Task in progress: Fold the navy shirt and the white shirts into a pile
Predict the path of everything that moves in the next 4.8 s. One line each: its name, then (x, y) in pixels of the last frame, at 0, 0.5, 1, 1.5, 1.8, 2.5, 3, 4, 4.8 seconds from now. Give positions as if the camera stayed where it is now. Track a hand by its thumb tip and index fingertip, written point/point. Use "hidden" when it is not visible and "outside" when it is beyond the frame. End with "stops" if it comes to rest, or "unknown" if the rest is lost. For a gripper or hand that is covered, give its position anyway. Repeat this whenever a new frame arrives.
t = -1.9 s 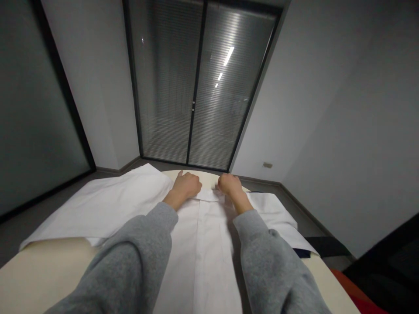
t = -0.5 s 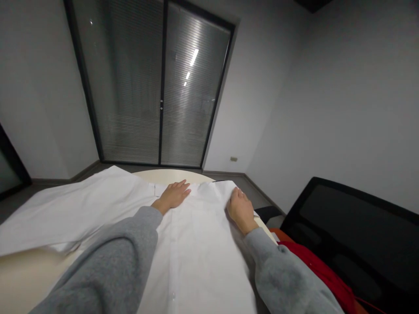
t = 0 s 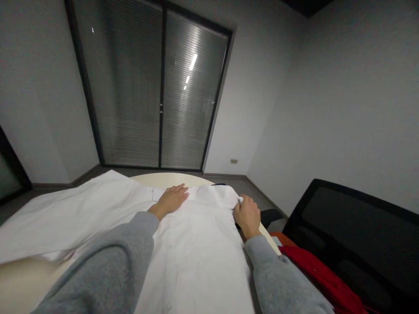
white button-up shirt: (190, 251) (189, 251) (186, 251) (186, 251) (187, 250) (186, 251) (186, 250) (176, 259) (151, 299)
left hand: (187, 194)/(188, 190) (187, 195)/(188, 190) (191, 189)/(192, 189) (196, 202)/(195, 200) (195, 199)/(195, 201) (194, 198)/(194, 201) (195, 198)/(195, 202) (199, 193)/(202, 174) outside
right hand: (241, 205)/(242, 198) (249, 209)/(248, 203) (206, 219)/(202, 219) (237, 210)/(242, 209) (239, 213)/(240, 207) (240, 210)/(243, 208) (247, 202)/(244, 197) (198, 250)/(190, 246) (192, 245)/(191, 233)

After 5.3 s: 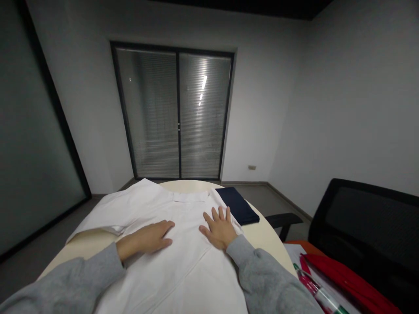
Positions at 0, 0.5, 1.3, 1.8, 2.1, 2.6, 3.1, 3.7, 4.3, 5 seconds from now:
white button-up shirt: (180, 255) (190, 252) (203, 248) (202, 243) (193, 245) (169, 259) (168, 261) (168, 261) (168, 260) (173, 256)
left hand: (170, 242)/(175, 228) (196, 209)/(194, 205) (218, 190)/(220, 185) (222, 190)/(222, 190) (207, 188)/(207, 186) (134, 209)/(129, 217) unknown
right hand: (201, 226)/(204, 213) (227, 206)/(234, 211) (231, 209)/(235, 211) (231, 210)/(237, 216) (232, 210)/(236, 212) (197, 233)/(194, 231) (198, 233)/(194, 230) (198, 232)/(194, 230) (198, 233)/(194, 230) (200, 218)/(202, 205)

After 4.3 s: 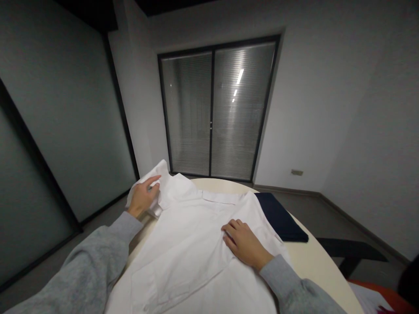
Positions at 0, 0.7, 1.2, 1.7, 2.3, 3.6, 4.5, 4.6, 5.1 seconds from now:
white button-up shirt: (195, 255) (199, 252) (201, 255) (208, 257) (207, 261) (206, 275) (200, 272) stops
left hand: (161, 186)/(160, 178) (191, 246)/(200, 233) (193, 196)/(192, 194) (199, 189)/(198, 180) (189, 184)/(186, 183) (176, 298)/(195, 268) (164, 250)/(158, 254) (165, 245)/(158, 249) (166, 240)/(164, 241)
right hand: (226, 236)/(222, 232) (229, 221)/(231, 207) (227, 224)/(227, 210) (260, 213)/(260, 205) (276, 250)/(261, 240) outside/(223, 312) (262, 296)/(251, 292) (260, 302)/(249, 297) (250, 310)/(244, 307)

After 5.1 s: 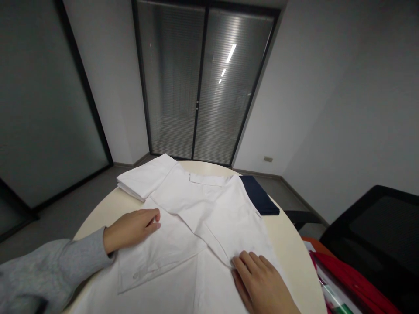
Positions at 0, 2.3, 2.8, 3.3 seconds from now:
white button-up shirt: (195, 246) hidden (191, 240) (190, 239)

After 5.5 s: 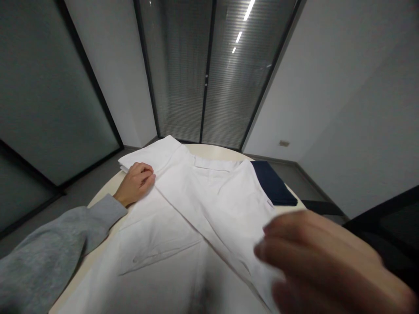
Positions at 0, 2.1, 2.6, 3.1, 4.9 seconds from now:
white button-up shirt: (193, 235) (205, 237) (205, 237) (209, 237) (207, 230)
left hand: (154, 176)/(153, 180) (232, 156)/(230, 159) (219, 167)/(223, 165) (221, 168)/(219, 161) (231, 168)/(228, 161)

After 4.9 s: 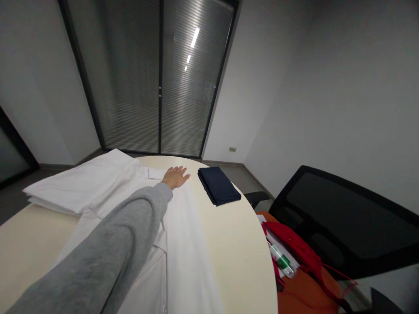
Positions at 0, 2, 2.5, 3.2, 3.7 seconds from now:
white button-up shirt: (170, 246) (176, 238) (176, 231) (178, 236) (176, 240)
left hand: (188, 176)/(186, 170) (157, 168)/(154, 160) (169, 169)/(165, 167) (177, 201)/(177, 189) (172, 203)/(173, 189)

